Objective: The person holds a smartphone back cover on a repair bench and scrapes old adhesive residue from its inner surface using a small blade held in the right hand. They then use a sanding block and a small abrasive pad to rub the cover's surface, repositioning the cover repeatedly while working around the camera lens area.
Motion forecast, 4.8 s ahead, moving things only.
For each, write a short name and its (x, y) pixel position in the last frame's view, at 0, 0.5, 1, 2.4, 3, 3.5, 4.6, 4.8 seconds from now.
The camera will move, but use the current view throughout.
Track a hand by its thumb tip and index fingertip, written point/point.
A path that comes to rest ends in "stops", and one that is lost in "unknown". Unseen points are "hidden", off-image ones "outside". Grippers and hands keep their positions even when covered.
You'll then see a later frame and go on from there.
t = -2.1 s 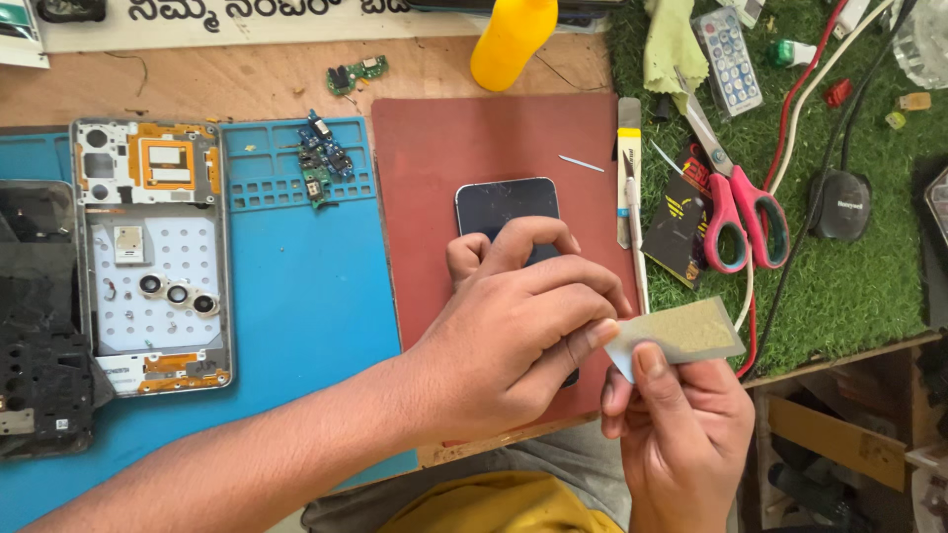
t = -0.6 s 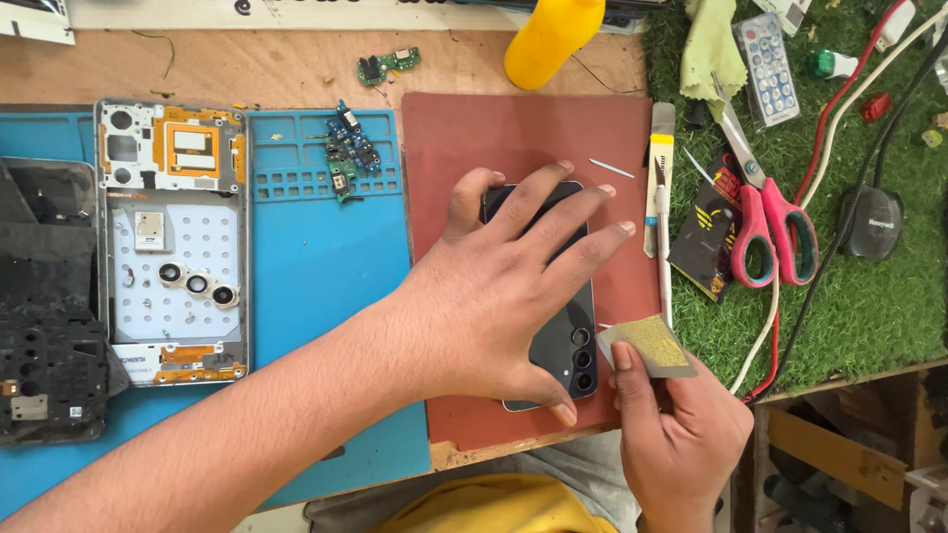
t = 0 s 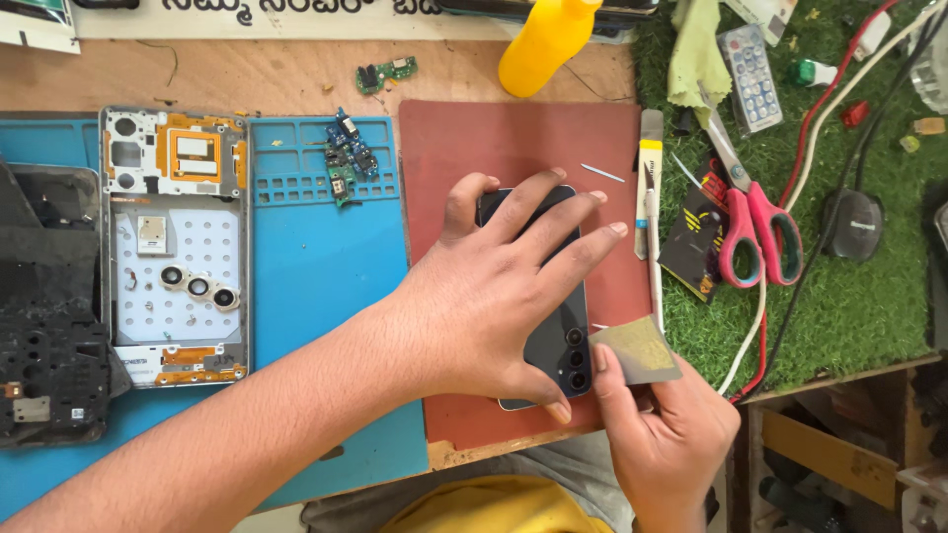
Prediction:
thin grey-gold abrasive card: (635, 352) (646, 353) (632, 384) (642, 343) (621, 352) (617, 358) (625, 352) (624, 349)
dark smartphone with three camera lenses: (536, 298) (569, 318) (550, 346) (559, 309) (545, 306) stops
left hand: (550, 411)/(611, 227) (619, 384)/(687, 284) (621, 382)/(641, 378) (572, 412)/(612, 252) (566, 407)/(598, 245) (558, 406)/(597, 243) (558, 403)/(598, 241) (553, 400)/(599, 235)
right hand: (604, 353)/(617, 341) (617, 352)/(618, 341) (601, 381)/(609, 380) (626, 339)/(621, 328) (604, 342)/(601, 331) (598, 349)/(600, 332) (604, 338)/(608, 323) (602, 338)/(604, 324)

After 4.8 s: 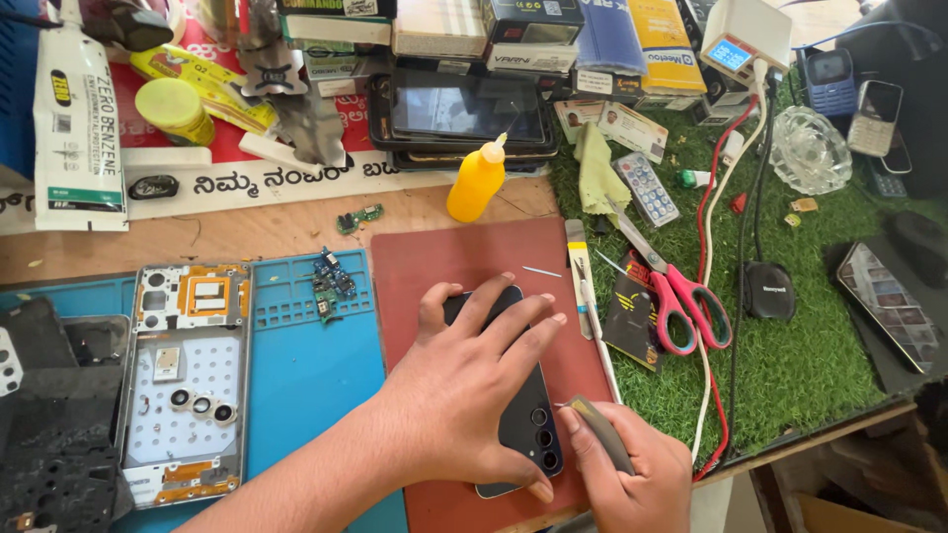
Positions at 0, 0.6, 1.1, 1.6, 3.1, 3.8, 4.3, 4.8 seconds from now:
thin grey-gold abrasive card: (601, 431) (598, 428) (596, 438) (594, 438) (602, 443) (604, 451) (599, 439) (592, 443)

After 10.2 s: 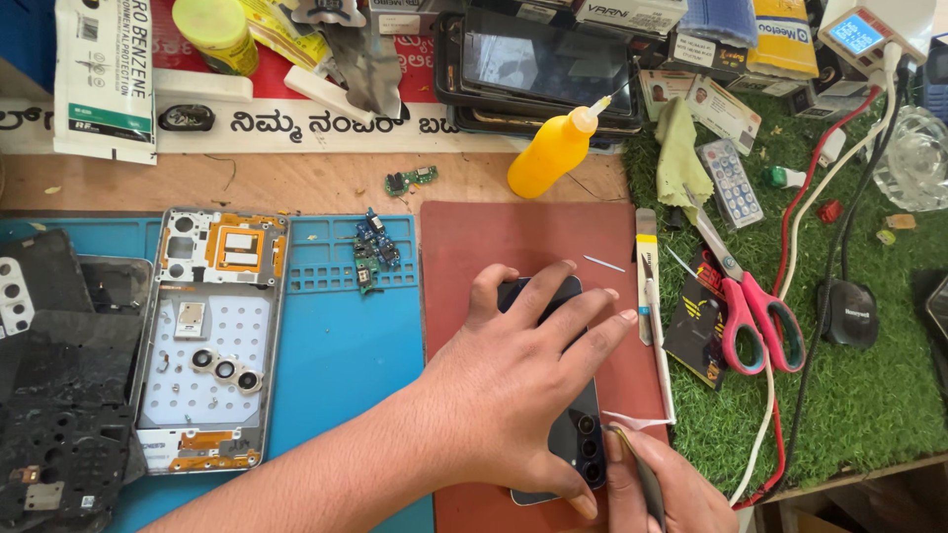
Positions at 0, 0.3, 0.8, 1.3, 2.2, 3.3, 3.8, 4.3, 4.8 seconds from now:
thin grey-gold abrasive card: (644, 474) (644, 474) (646, 474) (644, 473) (651, 468) (650, 473) (649, 473) (657, 467) (682, 448)
right hand: (612, 443)/(623, 427) (612, 444)/(622, 428) (614, 442)/(625, 428) (614, 442)/(623, 424) (623, 439)/(627, 423) (619, 443)/(623, 423) (619, 440)/(625, 422) (630, 441)/(633, 423) (657, 437)/(648, 422)

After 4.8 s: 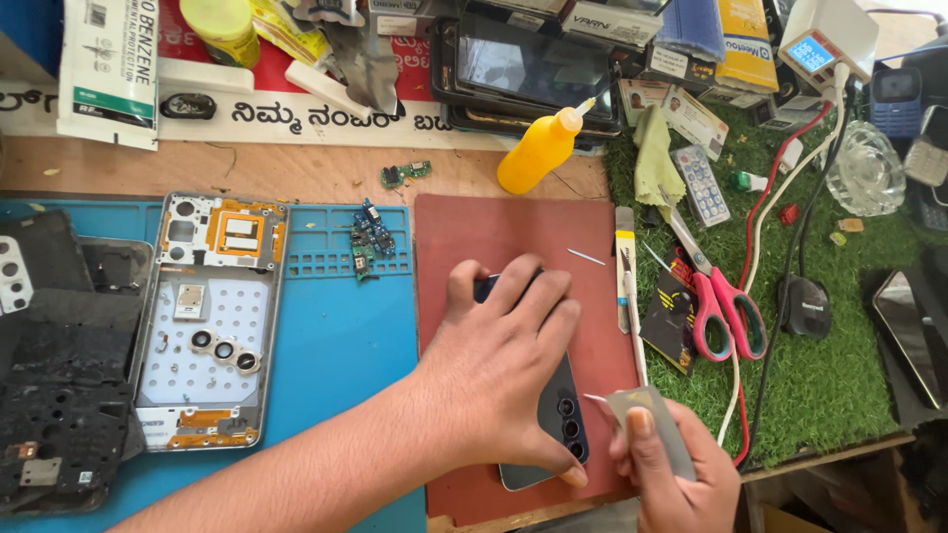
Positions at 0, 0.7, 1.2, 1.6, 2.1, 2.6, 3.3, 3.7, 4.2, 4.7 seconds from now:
thin grey-gold abrasive card: (656, 426) (639, 429) (633, 435) (632, 441) (618, 455) (629, 424) (620, 437) (617, 446) (620, 443) (632, 439)
left hand: (566, 486)/(563, 304) (575, 479)/(580, 280) (573, 475)/(579, 277) (570, 471)/(581, 272) (560, 462)/(588, 270) (571, 473)/(589, 271) (564, 462)/(589, 271) (559, 459)/(588, 272) (561, 455)/(587, 270) (569, 470)/(587, 270)
right hand: (633, 416)/(625, 404) (611, 421)/(619, 402) (604, 421)/(607, 405) (598, 419)/(604, 407) (583, 418)/(594, 402) (597, 407)/(600, 396) (589, 408)/(601, 395) (584, 410)/(595, 394) (587, 406)/(596, 392) (603, 413)/(606, 404)

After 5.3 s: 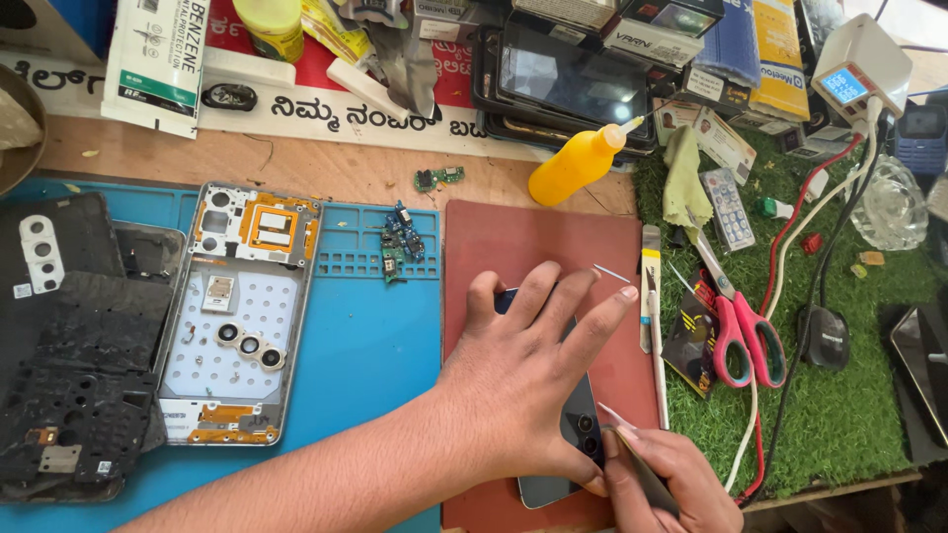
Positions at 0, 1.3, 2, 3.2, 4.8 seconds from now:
thin grey-gold abrasive card: (652, 480) (643, 478) (644, 484) (615, 473) hidden
dark smartphone with three camera lenses: (548, 395) hidden (546, 398) (529, 405) (503, 286)
right hand: (615, 447)/(625, 432) (607, 440)/(618, 429) (609, 449)/(619, 436) (591, 449)/(609, 450) (580, 430)/(580, 424)

